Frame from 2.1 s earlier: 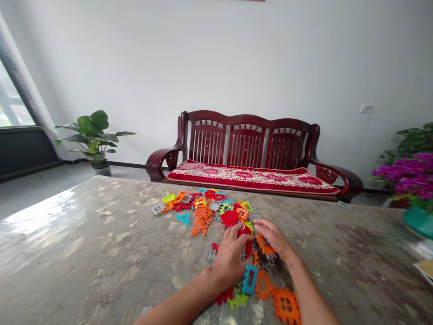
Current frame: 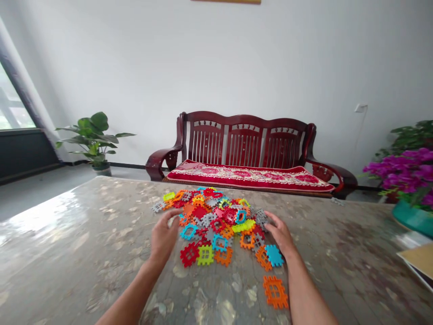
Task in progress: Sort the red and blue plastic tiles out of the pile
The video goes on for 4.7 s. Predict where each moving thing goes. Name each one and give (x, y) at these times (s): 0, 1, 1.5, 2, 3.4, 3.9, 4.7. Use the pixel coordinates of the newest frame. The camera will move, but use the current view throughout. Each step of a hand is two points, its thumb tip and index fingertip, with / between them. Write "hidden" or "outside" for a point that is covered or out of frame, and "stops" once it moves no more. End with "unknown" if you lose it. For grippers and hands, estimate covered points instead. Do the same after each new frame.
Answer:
solid blue square tile: (273, 255) (273, 255) (273, 255) (273, 255) (276, 244) stops
gray plastic tile: (261, 219) (261, 219) (265, 223) (278, 219) stops
orange frame tile: (263, 258) (263, 258) (263, 258) (263, 258) (267, 247) (257, 241) (268, 246)
left hand: (178, 219)/(183, 215) (170, 222)/(174, 217) (173, 221)/(176, 217) (173, 220)/(176, 217) stops
right hand: (266, 225)/(263, 213) (273, 217)/(275, 215) (262, 226)/(260, 217) (281, 226)/(280, 215) (274, 233)/(275, 231) (250, 253)/(252, 234) (269, 254)/(265, 231)

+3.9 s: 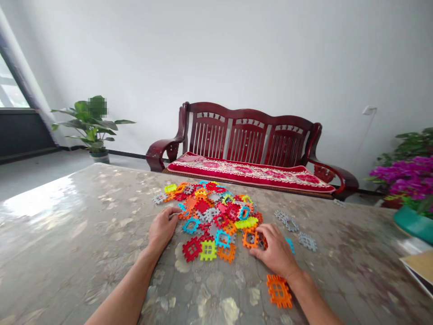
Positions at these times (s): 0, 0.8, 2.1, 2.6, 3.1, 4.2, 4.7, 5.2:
solid blue square tile: (290, 245) (290, 245) (290, 245) (290, 245) (290, 245) (290, 245) (290, 245) (274, 249)
orange frame tile: (262, 240) (273, 245) (276, 224) (280, 227) (280, 227) (280, 227) (280, 227) (262, 227)
solid lime green tile: (249, 222) (249, 222) (249, 222) (249, 222) (241, 230) (235, 252) stops
right hand: (253, 250)/(256, 232) (272, 253)/(269, 229) (277, 230)/(273, 223) (257, 218)/(252, 210) (249, 216)/(246, 216) (255, 210)/(251, 206) (263, 209)/(260, 204) (265, 217)/(263, 213)

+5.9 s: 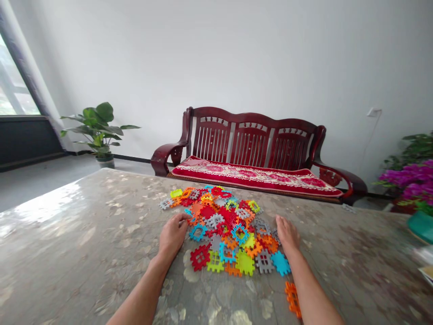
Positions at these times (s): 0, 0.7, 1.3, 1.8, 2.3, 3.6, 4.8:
orange window tile: (292, 299) (284, 294) (296, 310) hidden hidden hidden hidden
left hand: (185, 221)/(190, 219) (213, 236)/(221, 236) (292, 305)/(283, 291) (244, 241)/(244, 247) (193, 195)/(190, 190) (214, 235)/(218, 209) (203, 230)/(213, 220)
right hand: (279, 217)/(275, 217) (279, 215)/(272, 216) (277, 215)/(270, 218) (277, 216)/(270, 218) (276, 216)/(271, 217) (259, 217)/(256, 215) (258, 211)/(254, 209)

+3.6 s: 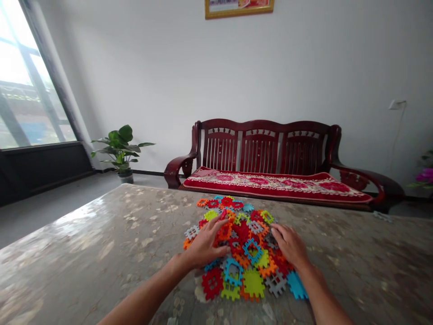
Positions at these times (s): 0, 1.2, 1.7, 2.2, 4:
pile of colorful plastic tiles: (238, 244) (234, 245) (228, 240) hidden (221, 246)
left hand: (225, 250)/(228, 221) (214, 244)/(223, 233) outside/(295, 317) unknown
right hand: (274, 229)/(269, 226) (271, 223)/(267, 220) (282, 225)/(277, 223) (276, 227)/(272, 225) (252, 214)/(250, 210)

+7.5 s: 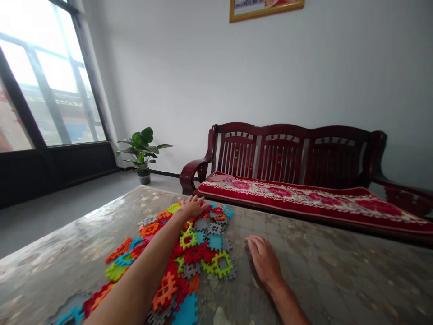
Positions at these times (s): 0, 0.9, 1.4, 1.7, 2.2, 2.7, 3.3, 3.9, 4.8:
pile of colorful plastic tiles: hidden (181, 254) (178, 257) (181, 250) (182, 253) (174, 262) (157, 275) (161, 274) (167, 272)
right hand: (251, 240)/(244, 239) (251, 239)/(244, 241) (251, 239)/(245, 241) (251, 238)/(245, 241) (251, 239)/(245, 241) (251, 240)/(245, 241) (251, 266)/(245, 254) (256, 277)/(248, 270) (258, 274)/(250, 269)

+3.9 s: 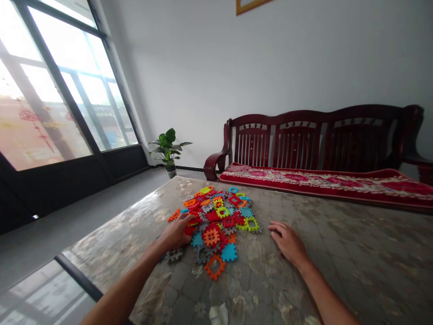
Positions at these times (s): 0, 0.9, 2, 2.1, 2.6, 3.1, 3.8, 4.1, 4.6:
red window tile: hidden hidden hidden (240, 253) (264, 271) (264, 271) (264, 271) (264, 276) (233, 211)

